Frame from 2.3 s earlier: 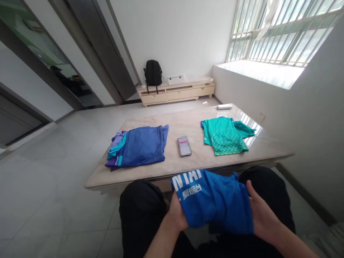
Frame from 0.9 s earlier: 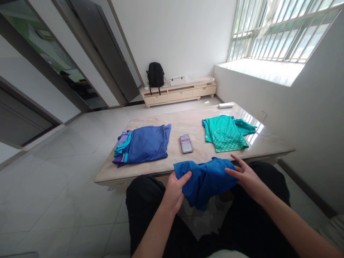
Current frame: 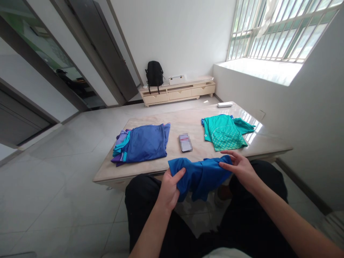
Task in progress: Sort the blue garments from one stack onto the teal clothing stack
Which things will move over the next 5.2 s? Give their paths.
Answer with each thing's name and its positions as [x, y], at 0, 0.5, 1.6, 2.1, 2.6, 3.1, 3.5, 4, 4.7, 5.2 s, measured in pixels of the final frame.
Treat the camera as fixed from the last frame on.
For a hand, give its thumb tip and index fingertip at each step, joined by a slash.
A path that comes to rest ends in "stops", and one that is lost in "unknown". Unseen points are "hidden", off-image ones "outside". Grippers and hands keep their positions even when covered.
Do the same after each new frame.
blue gradient shirt with white lettering: [201, 177] [201, 179] [237, 124] [242, 132] [226, 130] stops
left hand: [187, 168]/[184, 163] [185, 168]/[182, 164] [209, 118]/[211, 117] [216, 100]/[215, 99] [220, 123]/[218, 118] [218, 131]/[214, 124] [187, 141]/[186, 136] [157, 152]/[155, 146] [155, 149]/[153, 150] [152, 144]/[153, 144]
right hand: [220, 163]/[221, 152] [225, 159]/[223, 152] [266, 112]/[267, 107] [261, 97]/[261, 93] [228, 118]/[227, 116] [229, 121]/[229, 118] [242, 131]/[238, 131] [198, 167]/[194, 168] [201, 190]/[196, 188] [199, 191]/[194, 190]

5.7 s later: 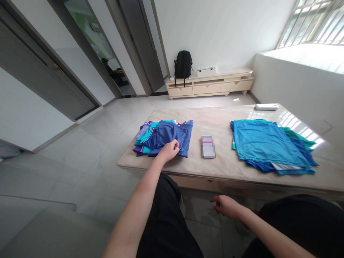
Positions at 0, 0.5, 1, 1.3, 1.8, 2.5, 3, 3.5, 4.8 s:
navy polo shirt: [170, 138] [171, 138] [171, 140] [172, 141] [172, 142] [173, 145] [173, 146] [173, 146] [172, 149]
left hand: [177, 148]/[178, 148] [183, 152]/[180, 151] unknown

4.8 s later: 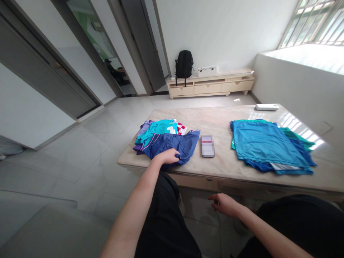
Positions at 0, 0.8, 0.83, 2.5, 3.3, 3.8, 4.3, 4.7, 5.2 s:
navy polo shirt: [172, 148] [172, 148] [172, 148] [210, 181] [204, 177] [206, 184] [206, 187] [207, 186] [203, 193]
left hand: [177, 161]/[180, 161] [175, 156]/[184, 151] [176, 156]/[184, 152] [202, 157]/[205, 157] [204, 155]/[199, 160] [199, 169]/[198, 165] [199, 169]/[200, 161] [201, 166]/[205, 164] [214, 175]/[214, 171]

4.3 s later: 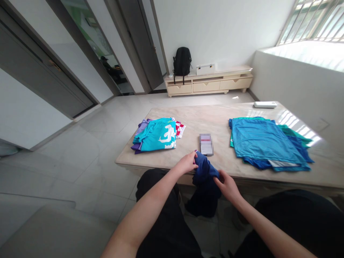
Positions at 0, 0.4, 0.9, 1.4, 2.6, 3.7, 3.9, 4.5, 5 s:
left hand: [198, 167]/[198, 159] [200, 165]/[203, 163] [212, 174]/[212, 170] [204, 164]/[210, 164] [197, 162]/[200, 166] [193, 153]/[196, 155] [193, 154]/[196, 156] [196, 154]/[199, 156] [197, 157]/[197, 158]
right hand: [214, 177]/[214, 176] [216, 175]/[216, 168] [212, 178]/[211, 168] [224, 167]/[221, 169] [229, 164]/[228, 158] [225, 173]/[228, 176] [234, 164]/[237, 168] [232, 164]/[231, 158] [228, 170]/[223, 164]

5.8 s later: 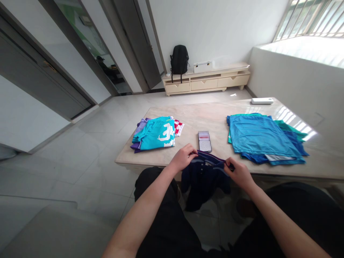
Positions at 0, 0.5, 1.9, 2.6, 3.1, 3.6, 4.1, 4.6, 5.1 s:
navy polo shirt: [203, 180] [206, 181] [206, 185] [206, 180] [212, 178] [231, 184] [251, 198] [259, 191] [278, 190]
left hand: [197, 155]/[197, 155] [201, 156]/[201, 155] [220, 169]/[220, 162] [215, 156]/[217, 154] [215, 154]/[213, 148] [221, 163]/[219, 159] [235, 186]/[228, 179] [205, 190]/[212, 188] [197, 179]/[199, 179]
right hand: [224, 165]/[227, 167] [222, 165]/[222, 163] [222, 158]/[222, 159] [230, 154]/[230, 155] [223, 163]/[221, 159] [238, 161]/[236, 160] [262, 167]/[261, 163] [298, 156]/[304, 148] outside

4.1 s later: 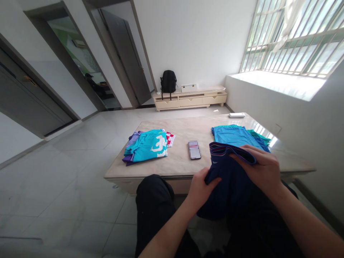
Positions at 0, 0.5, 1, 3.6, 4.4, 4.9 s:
navy polo shirt: [230, 183] [236, 178] [247, 174] [262, 104] [232, 116] [240, 131]
left hand: [220, 179]/[215, 175] [197, 190]/[203, 187] [190, 178]/[192, 179] [207, 94]/[206, 95] [201, 99]/[200, 100] [200, 121]/[202, 122]
right hand: [233, 156]/[232, 153] [251, 146]/[255, 141] [281, 135]/[287, 129] unknown

